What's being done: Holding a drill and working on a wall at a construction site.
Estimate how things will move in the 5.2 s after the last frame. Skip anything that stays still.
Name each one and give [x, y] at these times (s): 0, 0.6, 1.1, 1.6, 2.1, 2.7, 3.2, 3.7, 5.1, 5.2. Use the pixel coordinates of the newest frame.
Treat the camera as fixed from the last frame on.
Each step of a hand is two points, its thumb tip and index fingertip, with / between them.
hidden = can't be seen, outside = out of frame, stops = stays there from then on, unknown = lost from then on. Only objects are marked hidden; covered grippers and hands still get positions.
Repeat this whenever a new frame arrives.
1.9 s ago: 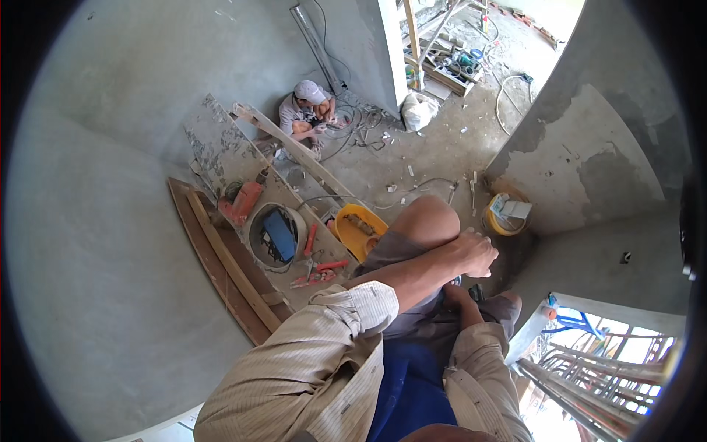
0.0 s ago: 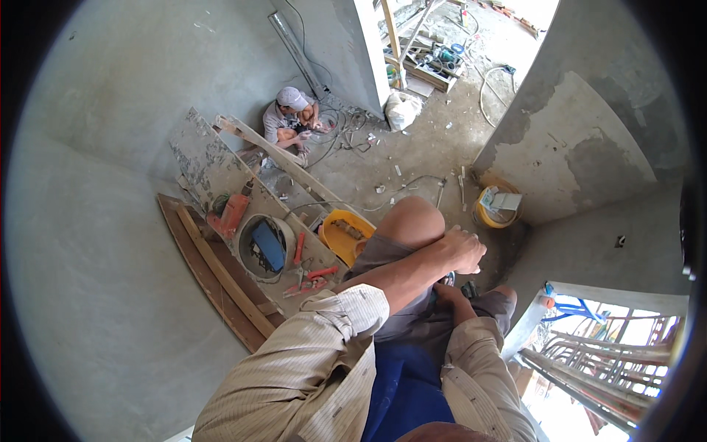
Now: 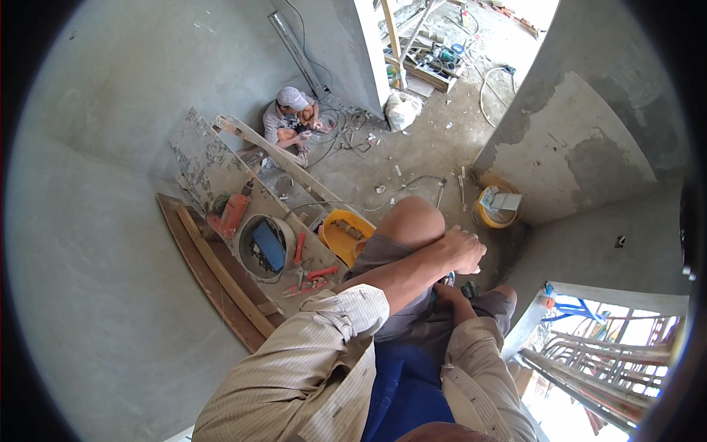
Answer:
teal cordless drill: [451, 283] [450, 281] [453, 283] [448, 268] [441, 298] [458, 294] [466, 293] [462, 292] stops
left hand: [475, 269]/[474, 253] [474, 269]/[474, 252] [477, 269]/[478, 252] [480, 249]/[483, 230] [480, 251]/[481, 230] [477, 254]/[481, 233] [473, 258]/[480, 237] [471, 259]/[477, 237] unknown
right hand: [436, 305]/[431, 285] [435, 305]/[431, 284] [438, 300]/[431, 282] [450, 280]/[450, 270] [436, 304]/[443, 304] [432, 297]/[433, 293] [434, 297]/[430, 292] [424, 294]/[425, 291] stops

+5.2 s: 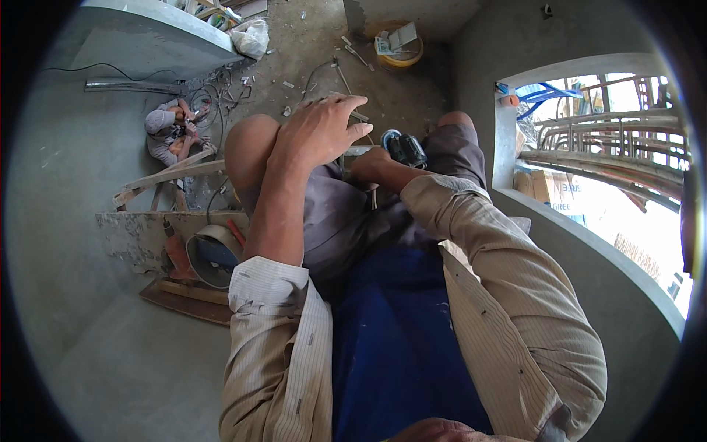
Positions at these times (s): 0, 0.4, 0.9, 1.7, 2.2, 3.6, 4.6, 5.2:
right hand: [364, 179]/[365, 175] [364, 178]/[364, 175] [368, 176]/[366, 172] [374, 177]/[375, 173] [363, 179]/[363, 175] [362, 178]/[357, 170] [381, 180]/[375, 175] [381, 178]/[379, 174]

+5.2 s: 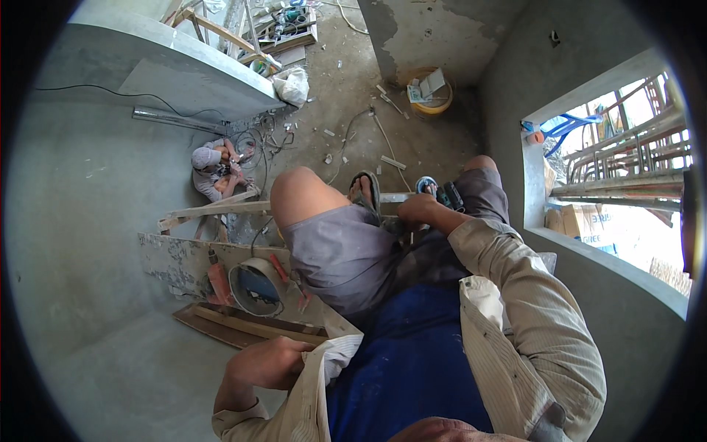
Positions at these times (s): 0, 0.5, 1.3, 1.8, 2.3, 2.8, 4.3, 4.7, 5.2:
teal cordless drill: [444, 198] [444, 200] [436, 182] [476, 185] [463, 185] [461, 178] [403, 209] stops
small screw: hidden hidden hidden [369, 143] [371, 152] [373, 160] hidden hidden hidden
left hand: [308, 376]/[315, 362] [325, 380]/[333, 370] [331, 149]/[334, 142] [369, 145]/[365, 136] [370, 150]/[366, 144] [372, 166]/[370, 150] [382, 163]/[380, 137] [385, 168]/[380, 144] [386, 170]/[382, 146]
right hand: [414, 221]/[412, 218] [417, 224]/[411, 220] [428, 200]/[420, 171] [461, 213]/[474, 171] [452, 215]/[439, 182] [449, 204]/[442, 179] [416, 219]/[412, 214] [406, 221]/[405, 216] [411, 221]/[405, 217]

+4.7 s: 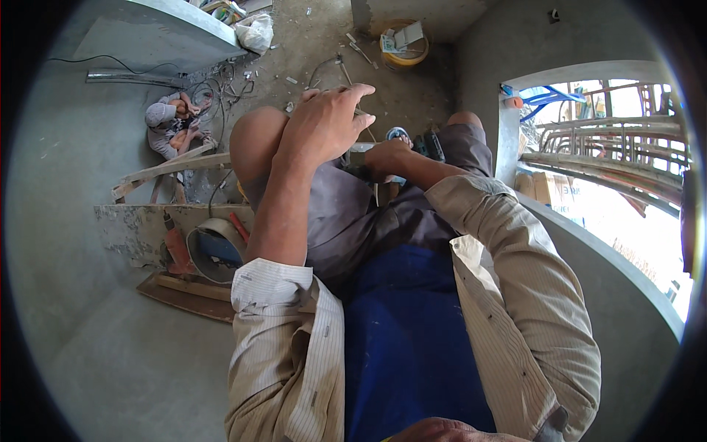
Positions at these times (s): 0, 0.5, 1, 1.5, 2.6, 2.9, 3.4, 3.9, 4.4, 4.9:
teal cordless drill: [381, 158] [383, 159] [421, 161] [376, 159] [502, 183] [497, 217] [460, 226] [451, 235] [446, 239] [447, 232]
left hand: [368, 113]/[364, 86] [371, 115]/[366, 89] [370, 119]/[368, 90] [371, 104]/[367, 79] [378, 88]/[378, 75] [386, 91]/[387, 83] [371, 106]/[370, 99] [370, 110]/[366, 106] [375, 118]/[373, 116] [382, 113]/[378, 107]
right hand: [381, 174]/[380, 168] [387, 174]/[380, 169] [385, 182]/[383, 174] [392, 166]/[391, 162] [484, 205]/[481, 185] [482, 253]/[476, 233] [458, 258]/[448, 237] [452, 273]/[441, 254] [446, 278]/[432, 248] [444, 269]/[430, 237]

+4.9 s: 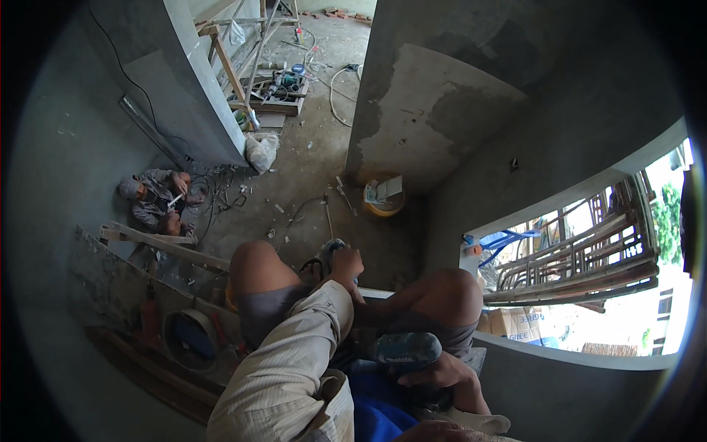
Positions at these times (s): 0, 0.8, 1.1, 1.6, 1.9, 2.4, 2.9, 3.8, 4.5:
teal cordless drill: [407, 354] [416, 305] [400, 287] [400, 283] [401, 282] [401, 283] [399, 283] [436, 301] [430, 303]
left hand: [358, 261]/[355, 255] outside/[297, 438] outside [297, 440]/[295, 431] [294, 435]/[293, 426] [266, 428]/[265, 419] [258, 420]/[258, 415] [370, 239]/[369, 239] [370, 241]/[366, 234]
right hand: [403, 380]/[392, 358] [408, 323]/[401, 314] [399, 294]/[393, 299] [398, 290]/[392, 294] [398, 290]/[393, 294] [398, 290]/[391, 289] [399, 293]/[391, 287] [422, 318]/[418, 294] [410, 318]/[413, 298]

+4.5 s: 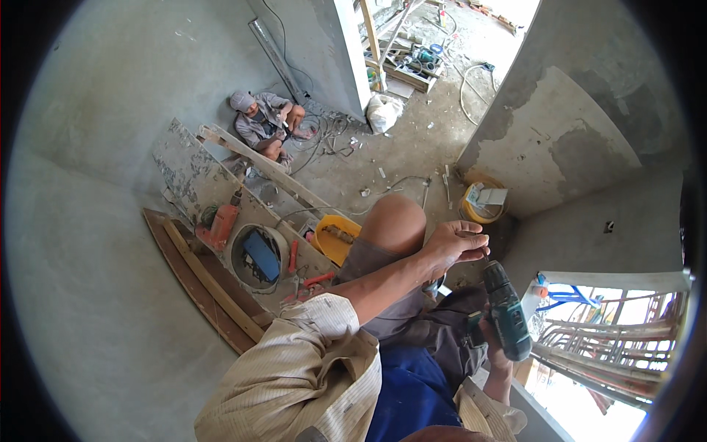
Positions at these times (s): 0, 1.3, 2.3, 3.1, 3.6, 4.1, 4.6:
teal cordless drill: [504, 315] [496, 417] [487, 418] [487, 419] [485, 419] [480, 417] [484, 413]
small screw: [485, 252] [488, 383] [480, 384] stops
left hand: [484, 234]/[480, 227] [522, 200]/[522, 187] [515, 208]/[518, 194] stops
right hand: [482, 320]/[492, 304] [484, 422]/[494, 411] [476, 420]/[479, 417] [475, 420]/[479, 418] [473, 421]/[478, 417] [472, 422]/[482, 412] [477, 420]/[485, 407]

